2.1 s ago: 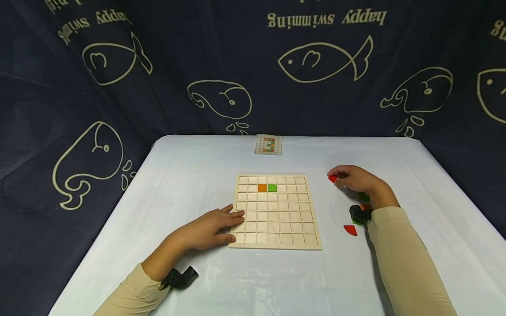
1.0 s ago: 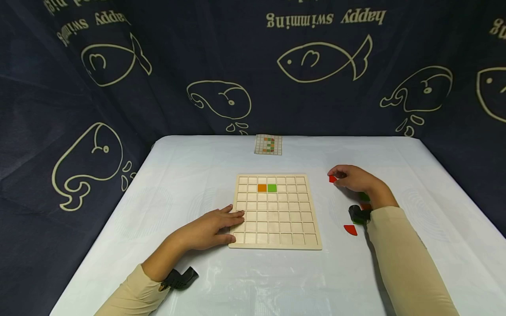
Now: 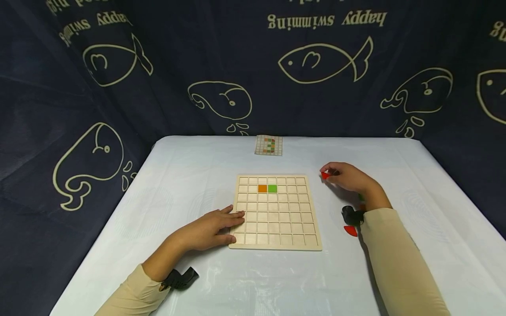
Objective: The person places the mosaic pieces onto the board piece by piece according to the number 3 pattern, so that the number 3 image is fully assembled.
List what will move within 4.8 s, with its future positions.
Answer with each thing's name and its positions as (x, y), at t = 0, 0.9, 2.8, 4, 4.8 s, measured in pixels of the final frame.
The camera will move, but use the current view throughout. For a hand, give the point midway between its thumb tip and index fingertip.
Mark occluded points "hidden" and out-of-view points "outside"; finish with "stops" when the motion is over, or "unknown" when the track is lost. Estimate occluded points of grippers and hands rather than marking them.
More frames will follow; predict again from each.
red quarter-circle mosaic tile: (325, 176) (293, 179) (282, 188) stops
right hand: (326, 177) (294, 179) (280, 190) (319, 180) (370, 189)

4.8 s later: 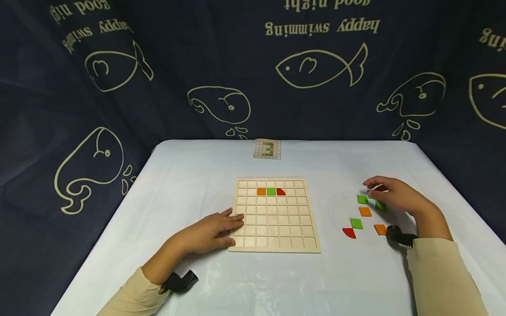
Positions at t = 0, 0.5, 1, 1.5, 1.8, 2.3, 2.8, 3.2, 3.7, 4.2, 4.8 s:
green square mosaic tile: (372, 195) (373, 195) (372, 194) (372, 195) (372, 195) (372, 195) (372, 196) (373, 194) (365, 186) (329, 182) (294, 190)
right hand: (367, 191) (374, 194) (374, 195) (374, 196) (373, 196) (373, 198) (372, 197) (374, 195) (364, 189) (330, 182) (294, 191)

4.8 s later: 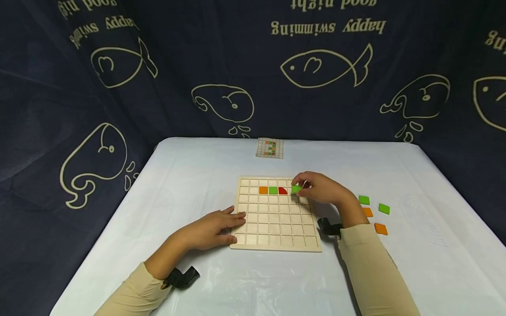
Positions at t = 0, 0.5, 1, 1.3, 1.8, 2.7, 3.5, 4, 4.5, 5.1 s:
green square mosaic tile: (296, 190) (285, 197) stops
right hand: (296, 190) (283, 198) (282, 200) (282, 200) (283, 200) (323, 185) (382, 202) (387, 210) stops

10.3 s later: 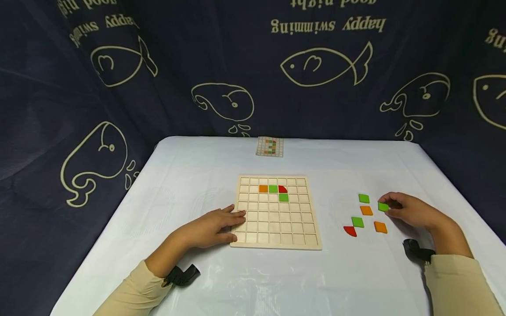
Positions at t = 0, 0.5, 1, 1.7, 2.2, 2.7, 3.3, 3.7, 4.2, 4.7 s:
green square mosaic tile: (383, 207) (384, 206) (367, 195) (306, 187) (276, 201) (274, 206) stops
right hand: (386, 210) (385, 209) (368, 198) (308, 189) (276, 202) (273, 208) (272, 208) (301, 190) (361, 191) (364, 199)

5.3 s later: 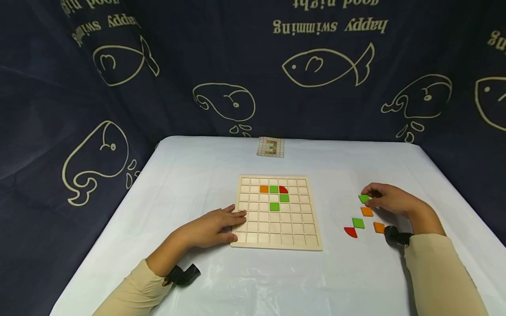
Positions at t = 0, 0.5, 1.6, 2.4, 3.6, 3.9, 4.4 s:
green square mosaic tile: (364, 198) (364, 198) (363, 198) (363, 198) (363, 192) (350, 187) (323, 186)
right hand: (366, 201) (364, 201) (365, 200) (365, 199) (364, 193) (352, 189) (325, 187)

